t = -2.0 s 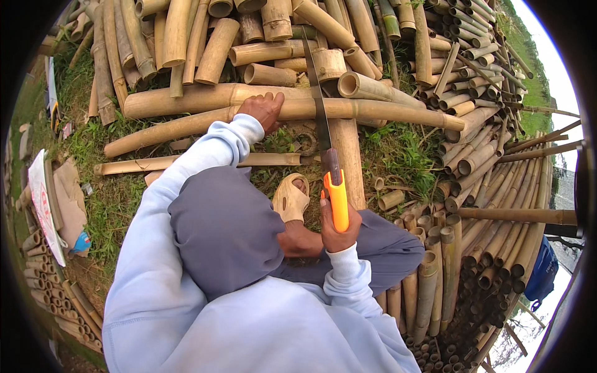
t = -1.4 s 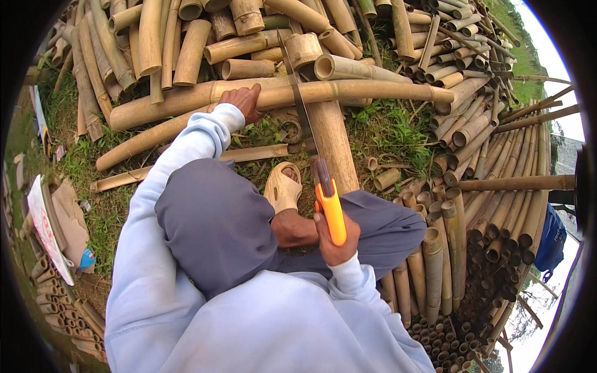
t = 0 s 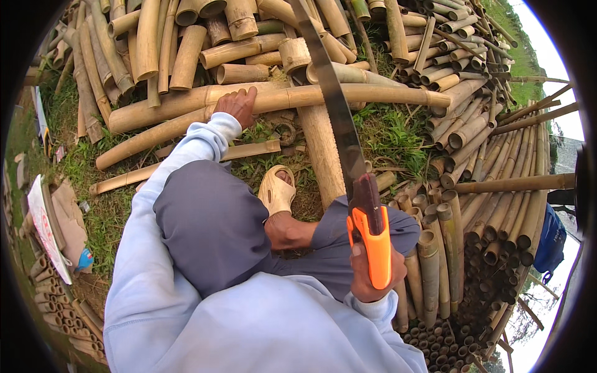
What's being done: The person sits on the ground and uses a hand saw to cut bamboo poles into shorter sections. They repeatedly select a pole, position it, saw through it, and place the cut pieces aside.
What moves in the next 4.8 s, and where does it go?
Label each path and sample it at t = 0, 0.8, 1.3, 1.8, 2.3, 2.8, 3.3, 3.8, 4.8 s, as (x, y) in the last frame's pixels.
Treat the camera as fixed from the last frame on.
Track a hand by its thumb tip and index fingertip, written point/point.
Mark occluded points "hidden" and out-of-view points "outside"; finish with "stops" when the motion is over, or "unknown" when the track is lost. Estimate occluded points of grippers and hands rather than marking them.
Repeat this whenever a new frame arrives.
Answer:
hand saw with orange handle: (347, 145) (321, 143) (315, 144) (309, 143) (303, 123) (305, 135) (306, 152) (308, 160) (315, 182)
left hand: (253, 113)/(248, 97) (262, 120)/(255, 98) (263, 116)/(258, 103) (264, 115)/(258, 102) (264, 115)/(258, 101) stops
right hand: (353, 246)/(359, 233) (328, 216)/(334, 211) (324, 218)/(329, 215) (315, 216)/(317, 211) (305, 193)/(309, 195) (307, 206)/(309, 202) (310, 222)/(312, 211) (312, 229)/(314, 220) (318, 246)/(323, 232)

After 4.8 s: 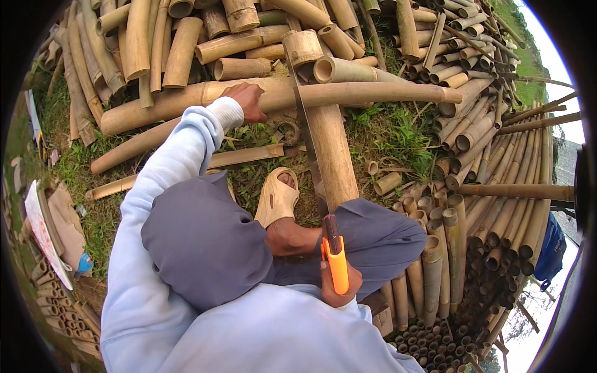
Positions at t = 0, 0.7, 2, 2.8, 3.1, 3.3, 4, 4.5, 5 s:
hand saw with orange handle: (319, 186) (308, 118) (402, 150) (378, 159) stops
long tan bamboo pole: (271, 100) (269, 100) (244, 60) (444, 222) (461, 255) (458, 273) (436, 259) (440, 261) (453, 268)
short tan bamboo offcut: hidden hidden (366, 110) (366, 110) (366, 110) (366, 110) (366, 110) (365, 104) outside
left hand: (259, 117)/(254, 101) (261, 117)/(254, 102) (247, 78)/(250, 57) (458, 261)/(479, 242) (500, 262)/(541, 267) (432, 99)/(488, 72) (332, 88)/(331, 67) (319, 99)/(319, 76) (207, 52)/(182, 38)
right hand: (323, 254)/(328, 240) (311, 196)/(317, 199) (362, 181)/(371, 184) (399, 179)/(393, 151) (475, 290)/(469, 278) (470, 299)/(462, 292) (455, 282)/(444, 290) (452, 285)/(449, 297) (456, 259)/(465, 266)

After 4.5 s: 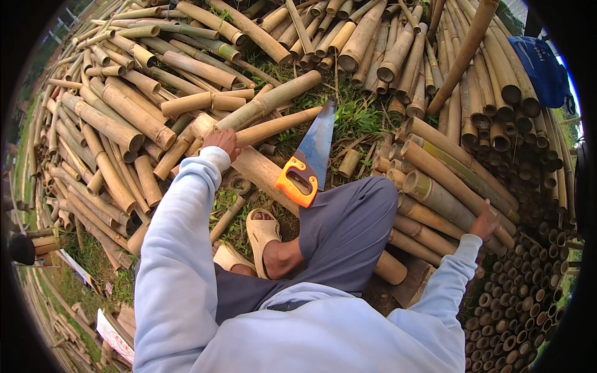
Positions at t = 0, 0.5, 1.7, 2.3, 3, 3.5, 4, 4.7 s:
short tan bamboo offcut: (269, 129) (149, 120) hidden hidden hidden hidden hidden hidden
left hand: (238, 152)/(227, 138) (145, 180)/(134, 178) (244, 143)/(230, 133) unknown
right hand: (488, 202)/(499, 215) (450, 177)/(471, 175) (355, 209)/(365, 191) (357, 208)/(366, 191) (351, 204)/(366, 182) (345, 144)/(353, 131) (358, 78)/(365, 75) (393, 66)/(392, 55)

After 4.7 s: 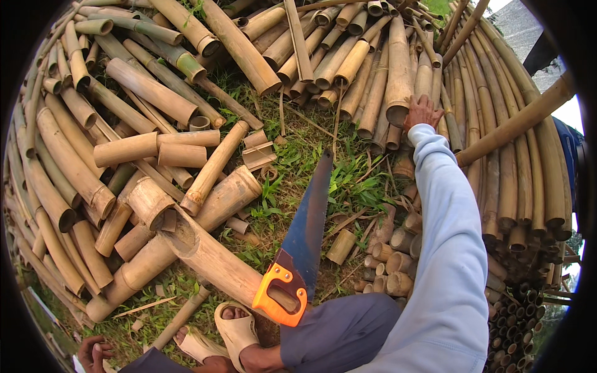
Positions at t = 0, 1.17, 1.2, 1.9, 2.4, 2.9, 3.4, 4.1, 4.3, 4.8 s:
long weathered bamboo pole: (375, 89) (381, 91) (380, 89) (420, 36) (325, 99) (232, 197) (187, 224) (141, 271) (154, 255) (145, 294)
left hand: (96, 343)/(100, 337) (96, 350)/(101, 344) (96, 350)/(101, 344) (97, 355)/(101, 351) (113, 343)/(108, 334) (181, 292)/(153, 263) (110, 345)/(95, 329) (145, 303)/(119, 285) (161, 266)/(137, 245) (155, 305)/(137, 290)
right hand: (414, 115)/(415, 99) (366, 122)/(370, 136) (367, 122)/(373, 136) (450, 39)/(438, 54) (283, 150)/(255, 163) (141, 294)/(142, 283) (287, 335)/(286, 312) (209, 278)/(187, 264) (184, 262)/(163, 251) (187, 261)/(152, 243)

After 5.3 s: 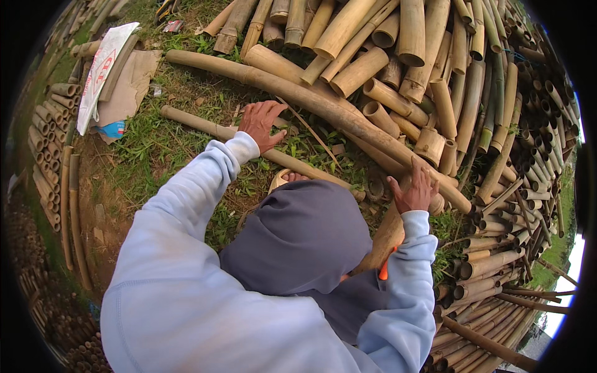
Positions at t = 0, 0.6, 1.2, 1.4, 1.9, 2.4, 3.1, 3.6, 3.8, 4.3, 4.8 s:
hand saw with orange handle: (386, 267) (386, 267) (386, 267) (386, 267) (386, 267) (386, 267) (386, 267) (386, 267) (386, 267) (386, 267) (416, 255)
long weathered bamboo pole: (328, 112) (326, 107) (315, 133) (314, 130) (321, 141) (307, 136) (344, 157) (328, 146) (322, 139) (340, 146) (364, 152)
thin bamboo stick: (264, 152) (257, 147) (240, 136) (248, 112) (267, 100) (244, 96) (261, 110) (253, 107) (247, 105) (274, 112) hidden
left hand: (281, 131)/(282, 106) (242, 135)/(237, 148) (209, 104)/(206, 111) (211, 81)/(189, 86) (227, 70)/(203, 77) (196, 75)/(180, 85) (214, 79)/(196, 90) (210, 79)/(189, 91) (207, 77)/(186, 91) (288, 131)/(307, 107) (301, 129)/(311, 114)
right hand: (390, 180)/(414, 158) (388, 160)/(399, 140) (388, 189)/(396, 172) (386, 190)/(397, 171) (387, 190)/(397, 172) (380, 187)/(391, 168) (369, 190)/(396, 160) (329, 158)/(341, 132) (324, 156)/(340, 133) (325, 155)/(342, 134) (381, 261)/(397, 259)

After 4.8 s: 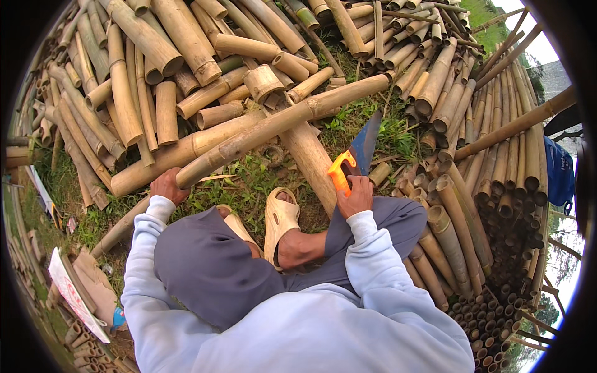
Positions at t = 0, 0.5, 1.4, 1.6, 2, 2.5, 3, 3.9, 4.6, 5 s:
hand saw with orange handle: (354, 157) (385, 146) (295, 143) (289, 148) (276, 137) (271, 131) (275, 132) (259, 111) (268, 124) (267, 113)
long weathered bamboo pole: (238, 145) (246, 120) (241, 124) (238, 126) (237, 127) (233, 127) (236, 126) stops
left hand: (187, 188)/(181, 172) (214, 152)/(207, 135) (220, 150)/(213, 131) (217, 152)/(209, 129) (220, 153)/(211, 130) (217, 152)/(211, 129) (218, 151)/(212, 127) (221, 152)/(215, 128) (218, 156)/(214, 133) (222, 150)/(216, 127)
right hand: (343, 190)/(352, 174) (375, 167)/(381, 166) (321, 206)/(324, 196) (316, 212)/(319, 202) (296, 196)/(299, 195) (293, 186)/(297, 187) (299, 187)/(303, 187) (275, 160)/(282, 158) (287, 177)/(289, 178) (286, 162)/(290, 162)

